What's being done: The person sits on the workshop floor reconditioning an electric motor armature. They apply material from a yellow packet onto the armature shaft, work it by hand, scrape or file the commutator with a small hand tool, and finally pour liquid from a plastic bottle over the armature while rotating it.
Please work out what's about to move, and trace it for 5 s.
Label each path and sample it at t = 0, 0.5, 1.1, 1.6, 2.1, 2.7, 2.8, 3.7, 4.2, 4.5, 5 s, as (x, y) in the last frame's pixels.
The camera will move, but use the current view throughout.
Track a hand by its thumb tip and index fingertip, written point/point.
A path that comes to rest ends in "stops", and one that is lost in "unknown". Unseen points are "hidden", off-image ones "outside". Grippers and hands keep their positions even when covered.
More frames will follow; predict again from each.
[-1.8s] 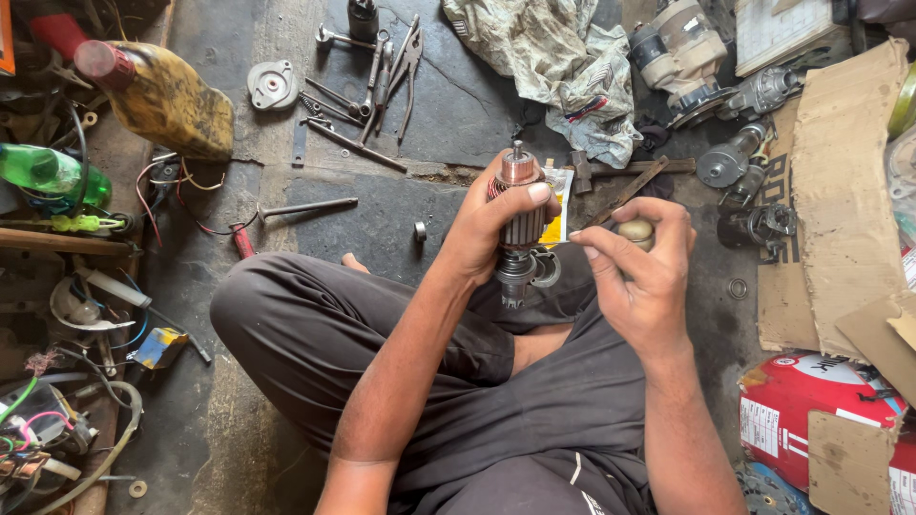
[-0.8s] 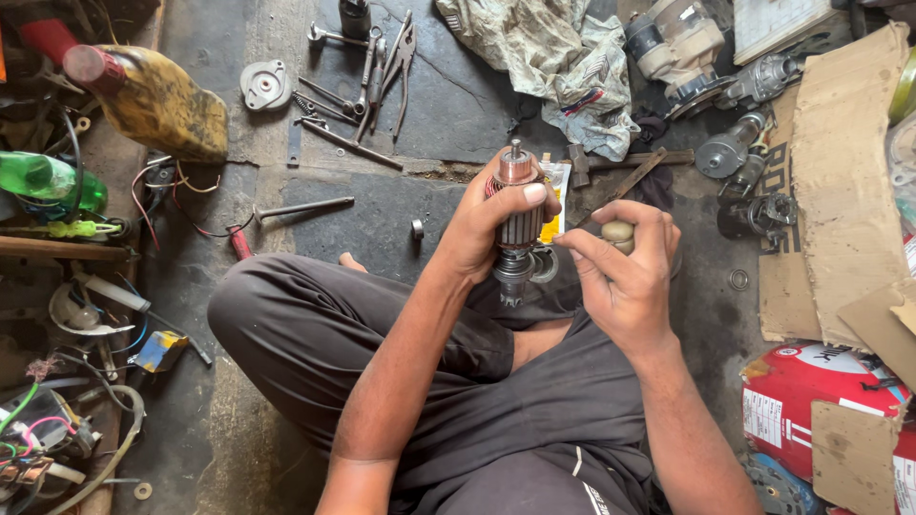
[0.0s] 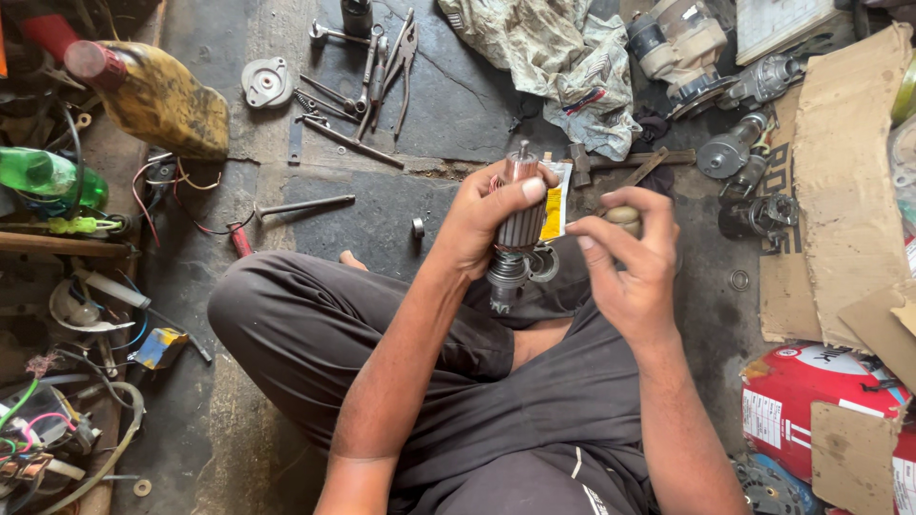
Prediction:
copper-wound motor armature: (518, 227) (524, 226) (512, 230) (518, 237) (527, 252) (513, 231) (514, 230) (510, 230) (512, 237) stops
small screwdriver with yellowish handle: (620, 222) (625, 235) (605, 228) (596, 246) (613, 240) (634, 232) (624, 238) (619, 239) (650, 224) (624, 221) (618, 212)
left hand: (534, 186)/(547, 178) (526, 167)/(563, 144) (518, 188)/(561, 139) (521, 200)/(567, 141) (538, 227)/(563, 134) (509, 195)/(536, 122) (508, 194)/(538, 121) (507, 195)/(550, 127) (508, 209)/(546, 214) (494, 190)/(554, 181) (496, 201)/(564, 163)
right hand: (579, 235)/(576, 228) (590, 244)/(586, 233) (569, 244)/(565, 234) (578, 254)/(568, 241) (579, 260)/(558, 250) (606, 238)/(608, 220) (593, 242)/(597, 225) (582, 245)/(583, 226) (605, 231)/(611, 214) (579, 232)/(583, 214) (575, 236)/(576, 218)

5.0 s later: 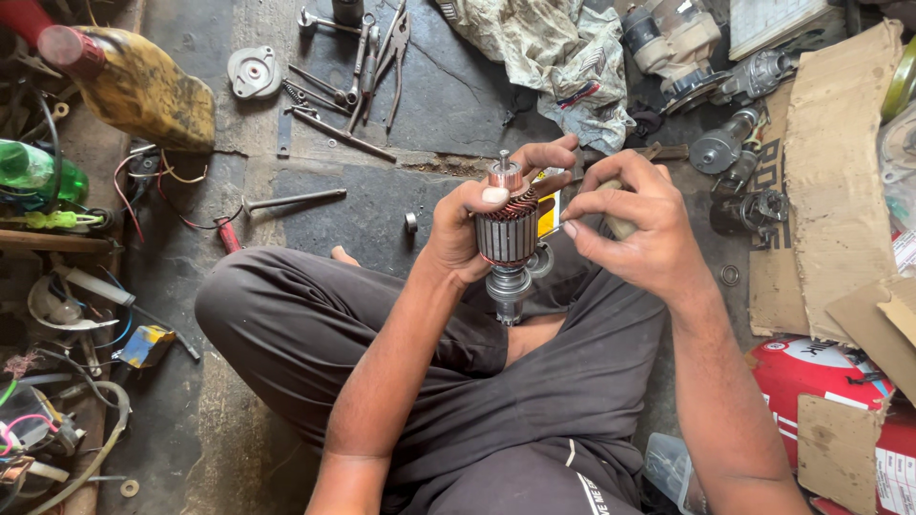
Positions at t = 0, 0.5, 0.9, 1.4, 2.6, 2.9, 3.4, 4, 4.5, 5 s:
copper-wound motor armature: (507, 235) (513, 232) (517, 216) (506, 213) (504, 245) stops
small screwdriver with yellowish handle: (614, 209) (621, 218) (604, 244) hidden (632, 252) (596, 309) (645, 276) (625, 223) (625, 211) (626, 214)
left hand: (492, 197)/(560, 159) (515, 196)/(552, 182) (524, 179)/(529, 142) (510, 173)/(518, 133) (492, 216)/(539, 218) (507, 210)/(546, 198) (495, 206)/(546, 206) (487, 216)/(538, 221) (492, 217)/(541, 217) (495, 218)/(540, 211)
right hand: (571, 232)/(572, 214) (578, 239)/(580, 219) (568, 263)/(561, 239) (521, 334)/(513, 302) (602, 249)/(617, 233) (569, 292)/(583, 272) (606, 269)/(646, 242) (604, 235)/(632, 187) (600, 224)/(624, 169) (600, 226)/(627, 165)

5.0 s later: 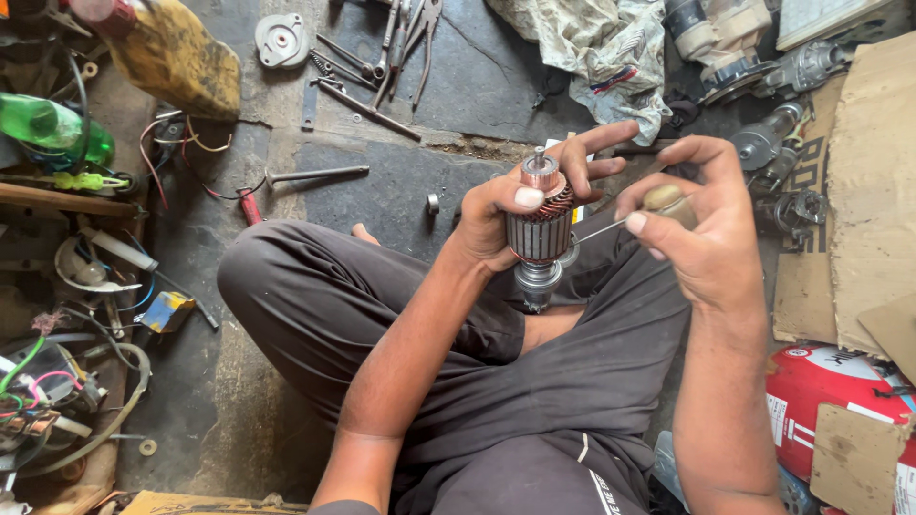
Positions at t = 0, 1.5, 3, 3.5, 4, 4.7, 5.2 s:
copper-wound motor armature: (538, 232) (540, 210) (486, 189) (525, 166) (537, 179) stops
small screwdriver with yellowish handle: (664, 206) (659, 181) hidden hidden (474, 158) stops
small plastic bottle of amber oil with black cap: hidden hidden outside (736, 140) (668, 185) (655, 192) (659, 193)
left hand: (529, 203)/(576, 199) (544, 179)/(577, 179) (449, 94)/(476, 84) (511, 121)/(532, 116) (523, 130)/(550, 125) (533, 133)/(563, 131) (530, 135)/(559, 137)
right hand: (635, 218)/(670, 155) (643, 190)/(671, 150) outside (730, 189)/(746, 112) (701, 211)/(689, 151) (695, 206)/(673, 155) (696, 207)/(673, 156)

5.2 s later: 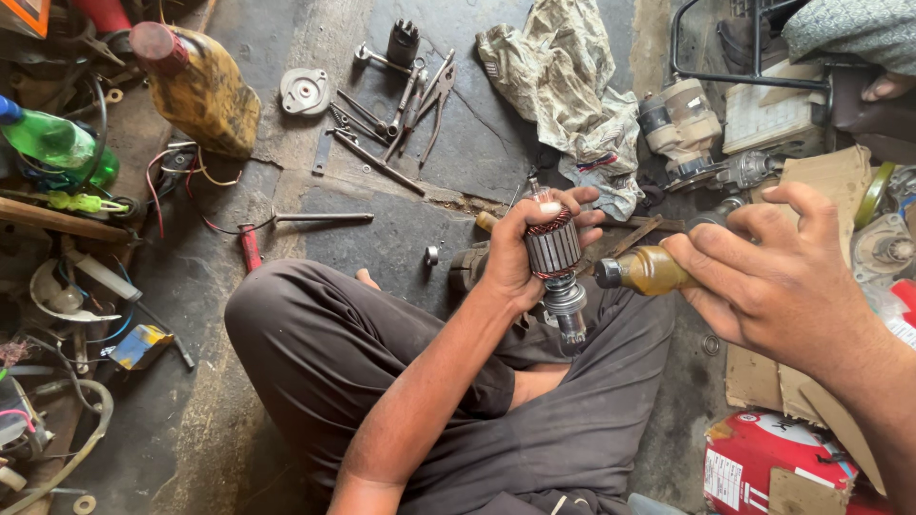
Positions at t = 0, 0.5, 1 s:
left hand: (548, 207)/(572, 211) (555, 218)/(583, 225) (554, 223)/(586, 228)
right hand: (692, 284)/(675, 239) (700, 290)/(683, 246) (684, 301)/(675, 252)

